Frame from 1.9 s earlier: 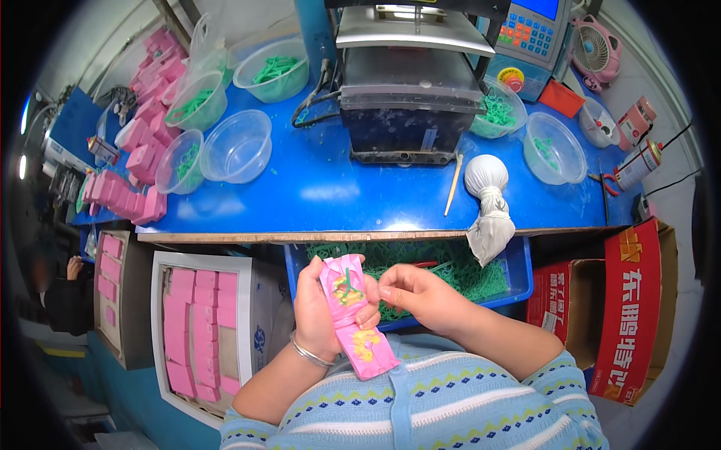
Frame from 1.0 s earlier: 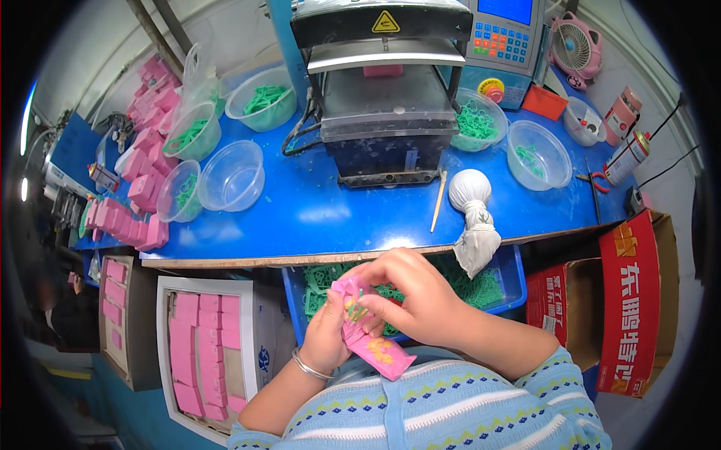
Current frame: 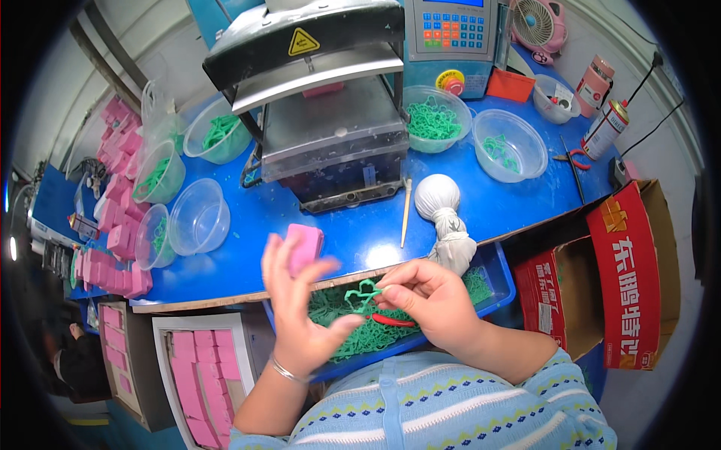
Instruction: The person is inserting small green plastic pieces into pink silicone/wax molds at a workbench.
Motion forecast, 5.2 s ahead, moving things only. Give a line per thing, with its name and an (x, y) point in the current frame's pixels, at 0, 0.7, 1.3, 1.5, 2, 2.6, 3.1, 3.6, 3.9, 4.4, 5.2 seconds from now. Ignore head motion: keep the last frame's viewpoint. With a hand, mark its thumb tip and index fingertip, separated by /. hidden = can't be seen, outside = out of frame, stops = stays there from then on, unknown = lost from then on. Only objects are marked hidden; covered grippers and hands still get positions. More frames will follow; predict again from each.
pink silicone mold: (303, 247) (300, 254) (300, 254) (300, 254) (301, 251) (330, 292) (350, 315) (352, 309) (355, 315) (350, 301) (345, 293)
small green molded piece: (363, 296) (377, 323) (361, 333) (356, 332) (448, 138) hidden hidden hidden hidden hidden hidden
left hand: (360, 305)/(332, 266) (372, 331)/(363, 329) (360, 341)/(351, 332) (354, 339)/(346, 330) (331, 282)/(282, 242) (312, 283)/(320, 249) (297, 270)/(350, 276) (343, 303)/(332, 287) (347, 312)/(340, 296) (340, 298)/(341, 284) (344, 298)/(334, 285)
right hand: (387, 288)/(379, 286) (389, 315)/(403, 315) (368, 339)/(377, 328) (361, 335)/(370, 325) (457, 149)/(459, 148) (361, 339)/(358, 317) (357, 306)/(360, 292) (364, 300)/(363, 287) (367, 308)/(364, 295) (363, 300)/(359, 289) (345, 305)/(351, 275)

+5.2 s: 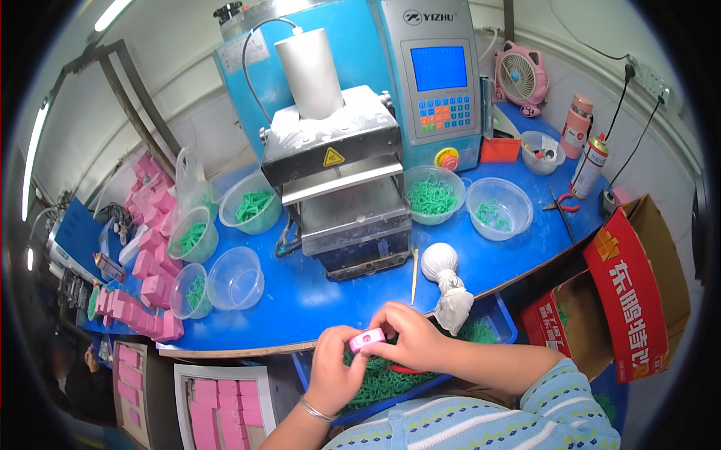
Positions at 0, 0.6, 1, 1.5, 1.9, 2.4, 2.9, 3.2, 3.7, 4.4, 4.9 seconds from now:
pink silicone mold: (367, 340) (289, 318) (353, 326) (364, 329) (362, 343) (361, 262) (341, 182) hidden hidden hidden hidden
pink silicone mold: hidden (348, 211) (324, 254) (296, 308) (296, 308) (305, 316) (301, 339) (299, 359) (213, 429) hidden hidden
pink silicone mold: hidden hidden hidden hidden hidden hidden outside outside outside outside (316, 406)
clear plastic plate: (354, 218) (361, 271) (375, 347) (372, 339) (375, 349) (374, 322) (346, 212) (352, 210) (354, 217) stops
left hand: (366, 347)/(358, 335) (312, 333)/(274, 302) (369, 354)/(345, 301) (378, 360)/(360, 329) (378, 367)/(371, 351) (326, 324)/(303, 303) (327, 343)/(301, 322) (331, 366)/(300, 342) (232, 427)/(203, 425) outside (325, 395)/(312, 379)
right hand: (367, 351)/(372, 327) (405, 292)/(372, 294) (405, 366)/(377, 348) (410, 373)/(384, 353) (408, 381)/(387, 373) (439, 339)/(396, 314) (413, 215)/(391, 212) (412, 209)/(399, 222) (430, 196)/(416, 205) (419, 203)/(402, 221) (342, 420)/(346, 396)

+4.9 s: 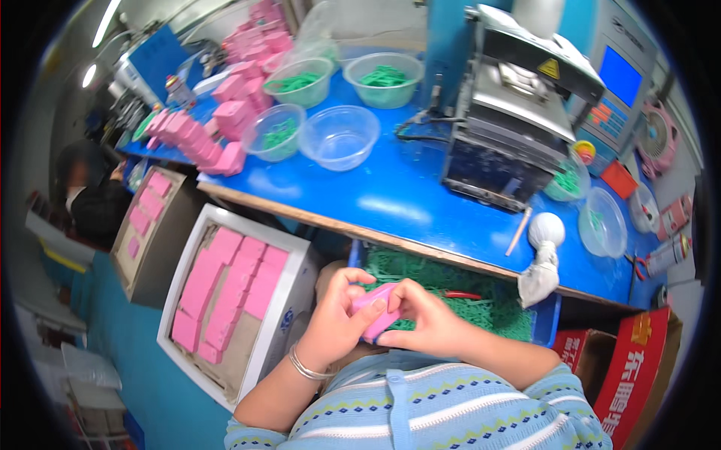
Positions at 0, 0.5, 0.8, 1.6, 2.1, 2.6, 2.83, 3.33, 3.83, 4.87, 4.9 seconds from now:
pink silicone mold: (375, 312) (440, 317) (463, 323) (445, 314) (443, 319) (436, 309) (431, 303) (448, 317) (443, 321) (428, 227) (426, 217)
small green molded piece: hidden hidden (443, 327) (431, 286) (424, 300) (420, 292) (422, 287) (429, 300) (446, 294) (486, 279) (487, 279)
left hand: (381, 303)/(371, 279) (418, 302)/(423, 283) (439, 323)/(444, 289) (407, 246)/(453, 276) (412, 263)/(442, 280) (407, 260)/(439, 281) (405, 255)/(439, 282) (430, 280)/(450, 291) (446, 314)/(446, 289) (425, 227)/(410, 196) (429, 221)/(402, 183)
right hand: (378, 339)/(393, 314) (437, 306)/(420, 314) (466, 313)/(446, 314) (424, 361)/(428, 369) (419, 334)/(428, 279) (435, 314)/(443, 285) (441, 300)/(443, 297) (432, 305)/(438, 297) (430, 319)/(437, 308) (512, 282)/(497, 275) (513, 282)/(495, 273)

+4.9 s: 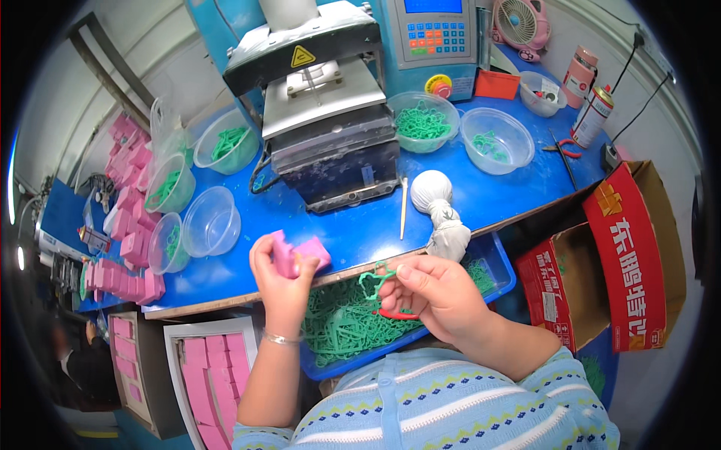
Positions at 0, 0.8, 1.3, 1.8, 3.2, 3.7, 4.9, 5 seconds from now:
small green molded piece: (375, 282) (366, 320) (366, 332) (367, 334) (362, 330) (366, 326) (364, 345) (362, 343)
left hand: (311, 254)/(272, 234) (359, 331)/(355, 332) (365, 343)/(353, 340) (368, 340)/(358, 329) (364, 338)/(349, 324) (375, 345)/(338, 330) (374, 348)/(364, 340) (375, 345)/(362, 337)
right hand: (403, 270)/(383, 271) (378, 318)/(383, 312) (374, 320)/(384, 326) (374, 338)/(379, 329) (381, 346)/(389, 337) (388, 341)/(394, 334) (373, 338)/(371, 318) (374, 339)/(371, 320)

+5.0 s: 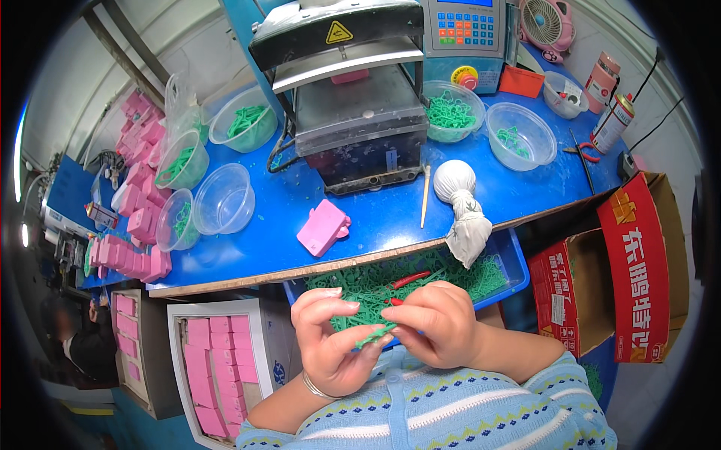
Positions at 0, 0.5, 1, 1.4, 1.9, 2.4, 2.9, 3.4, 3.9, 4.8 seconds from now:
small green molded piece: (377, 333) (387, 322) (384, 328) (382, 330) (383, 331) (385, 332) (354, 329) (366, 315) (379, 309) (377, 316)
black-handled metal file: (582, 163) (582, 163) (582, 163) (582, 163) (582, 163) (582, 163) (582, 163) (580, 159) (603, 176) (447, 374)
left hand: (389, 336)/(378, 327) (388, 335)/(380, 315) (385, 334)/(378, 319) (385, 335)/(377, 322) (389, 337)/(375, 327) (391, 340)/(378, 328) (364, 327)/(351, 323) (364, 310)/(358, 302) (377, 309)/(374, 302) (374, 324)/(373, 308)
right hand: (389, 329)/(389, 310) (399, 333)/(400, 317) (397, 339)/(395, 322) (398, 343)/(394, 325) (396, 338)/(393, 320) (393, 333)/(392, 319) (446, 260)/(451, 247) (581, 180)/(590, 171) (602, 194)/(598, 181) (455, 416)/(461, 385)

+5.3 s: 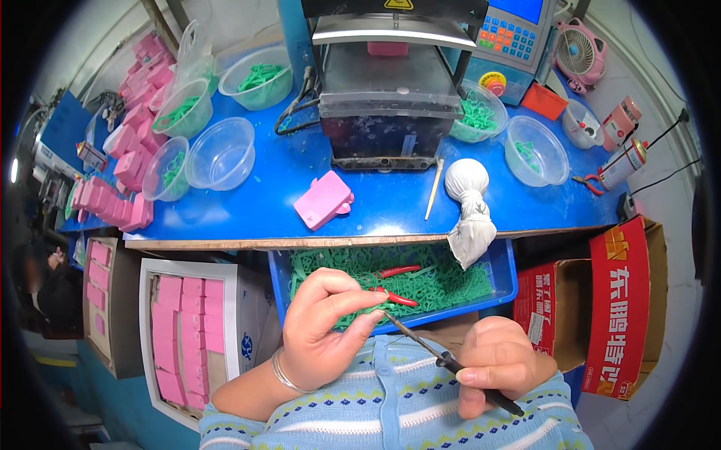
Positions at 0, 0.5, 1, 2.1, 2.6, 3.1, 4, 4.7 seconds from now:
small green molded piece: (376, 309) (381, 323) (378, 318) hidden hidden hidden (377, 319) (381, 323)
left hand: (376, 314)/(379, 297) (383, 328)/(380, 317) (381, 321)/(381, 310) unknown
right hand: (453, 407)/(462, 372) (450, 389)/(460, 363) (448, 420)/(465, 386) (452, 410)/(457, 378) (455, 414)/(458, 379) (454, 410)/(458, 376) (454, 406)/(456, 374) (456, 400)/(464, 370)

